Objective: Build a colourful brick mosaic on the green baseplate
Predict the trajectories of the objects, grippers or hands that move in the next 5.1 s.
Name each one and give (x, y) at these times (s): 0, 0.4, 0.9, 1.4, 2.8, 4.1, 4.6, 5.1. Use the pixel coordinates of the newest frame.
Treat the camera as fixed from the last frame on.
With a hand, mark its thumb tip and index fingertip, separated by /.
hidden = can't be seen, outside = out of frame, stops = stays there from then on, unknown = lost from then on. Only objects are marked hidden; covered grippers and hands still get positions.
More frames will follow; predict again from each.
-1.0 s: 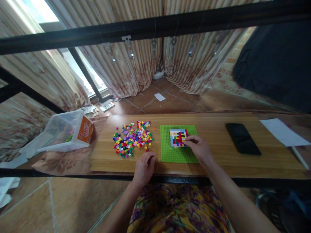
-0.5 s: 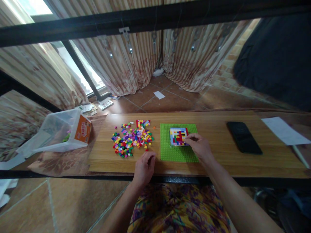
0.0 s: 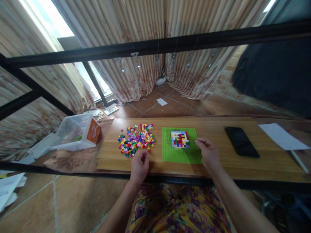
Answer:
small red brick: hidden hidden hidden (169, 165) (157, 152) (188, 141) hidden hidden
left hand: (148, 155)/(149, 154) (150, 153)/(150, 152) (158, 158)/(159, 160) (175, 169)/(170, 166) (158, 150)/(158, 152) (175, 146)/(174, 145) (175, 151)/(175, 146) (168, 156)/(171, 150)
right hand: (196, 141)/(197, 141) (199, 151)/(199, 151) (180, 161)/(177, 158) (172, 170)/(168, 167) (159, 153)/(154, 152) (186, 141)/(189, 141) (194, 140)/(194, 141) (199, 138)/(198, 140)

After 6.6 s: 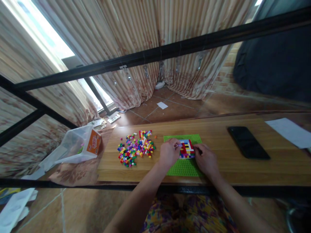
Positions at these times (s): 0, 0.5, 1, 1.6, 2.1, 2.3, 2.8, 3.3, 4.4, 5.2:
magenta brick: hidden hidden hidden hidden hidden hidden hidden (142, 146) (169, 168) hidden
left hand: (178, 147)/(181, 147) (179, 146)/(184, 148) (181, 145)/(183, 148) (183, 148)/(183, 149) (139, 147)/(140, 141) (136, 147)/(138, 142) (137, 148)/(140, 145) (141, 147)/(142, 149) (170, 167)/(169, 171) (153, 160)/(154, 162)
right hand: (195, 148)/(191, 148) (195, 148)/(191, 148) (195, 148)/(191, 148) (195, 149)/(192, 148) (196, 150)/(194, 148) (196, 150)/(194, 148) (196, 150)/(194, 148) (196, 150)/(193, 148) (169, 168)/(168, 169) (152, 146)/(151, 144)

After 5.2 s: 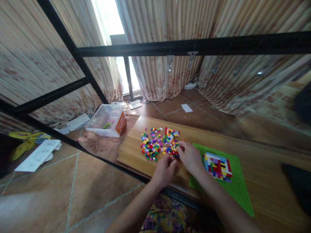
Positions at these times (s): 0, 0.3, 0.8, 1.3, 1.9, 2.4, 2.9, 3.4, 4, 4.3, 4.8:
orange square brick: hidden (174, 141) (175, 142) (172, 157) (173, 157) (172, 157) (214, 166) (215, 164) (214, 165) (213, 164) (216, 164)
left hand: (177, 162)/(177, 164) (174, 161)/(173, 164) (174, 158)/(171, 160) (175, 158)/(174, 162) (173, 157)/(172, 161) (173, 158)/(172, 164) (198, 169)/(198, 171) (216, 175)/(217, 167) (215, 178)/(213, 164) (214, 179)/(210, 164) (205, 177)/(203, 166)
right hand: (178, 147)/(176, 144) (170, 142)/(173, 141) (176, 145)/(173, 142) (173, 160)/(171, 157) (179, 156)/(175, 156) (175, 161)/(172, 154) (214, 169)/(212, 163) (219, 166)/(218, 160) (217, 163)/(224, 155) (217, 163)/(222, 154) (238, 170)/(238, 164)

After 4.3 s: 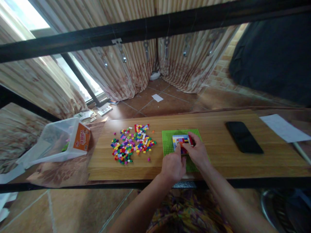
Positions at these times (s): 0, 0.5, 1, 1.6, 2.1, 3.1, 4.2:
magenta brick: hidden (173, 158) (177, 164) (180, 161) (180, 150) stops
left hand: (183, 158)/(180, 146) (174, 160)/(172, 150) (176, 161)/(177, 151) (179, 162)/(184, 160) (179, 151)/(180, 150) (179, 149)/(182, 149) (150, 165)/(150, 160)
right hand: (183, 143)/(187, 133) (197, 143)/(197, 138) (178, 166)/(175, 163) (183, 161)/(179, 162) (198, 148)/(194, 147) (184, 144)/(189, 137) (210, 145)/(210, 142)

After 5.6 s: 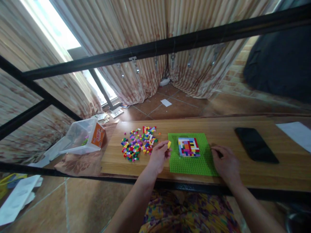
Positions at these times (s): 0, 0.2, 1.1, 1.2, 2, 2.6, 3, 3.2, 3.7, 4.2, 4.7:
yellow brick: (169, 144) (177, 145) (180, 142) (180, 142) (183, 143) stops
left hand: (170, 144)/(170, 143) (177, 145)/(177, 145) (183, 144)/(182, 151) (182, 144)/(184, 148) (183, 145)/(184, 144) (184, 145)/(185, 148) (164, 146)/(169, 146) (155, 149)/(160, 148) (157, 143)/(161, 143) (158, 141)/(160, 142) (174, 145)/(176, 147)

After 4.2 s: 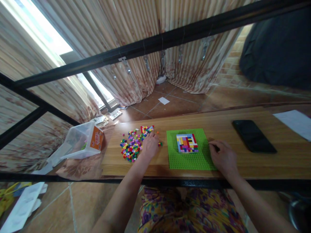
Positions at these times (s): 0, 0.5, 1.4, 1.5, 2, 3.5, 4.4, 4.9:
small purple brick: hidden hidden hidden hidden hidden (145, 145) (177, 139) (179, 138)
left hand: (156, 140)/(159, 141) (172, 142)/(174, 145) (181, 144)/(185, 147) (181, 144)/(186, 146) (180, 146)/(185, 141) (146, 146)/(147, 146) (178, 139)/(179, 141) (178, 138)/(177, 143)

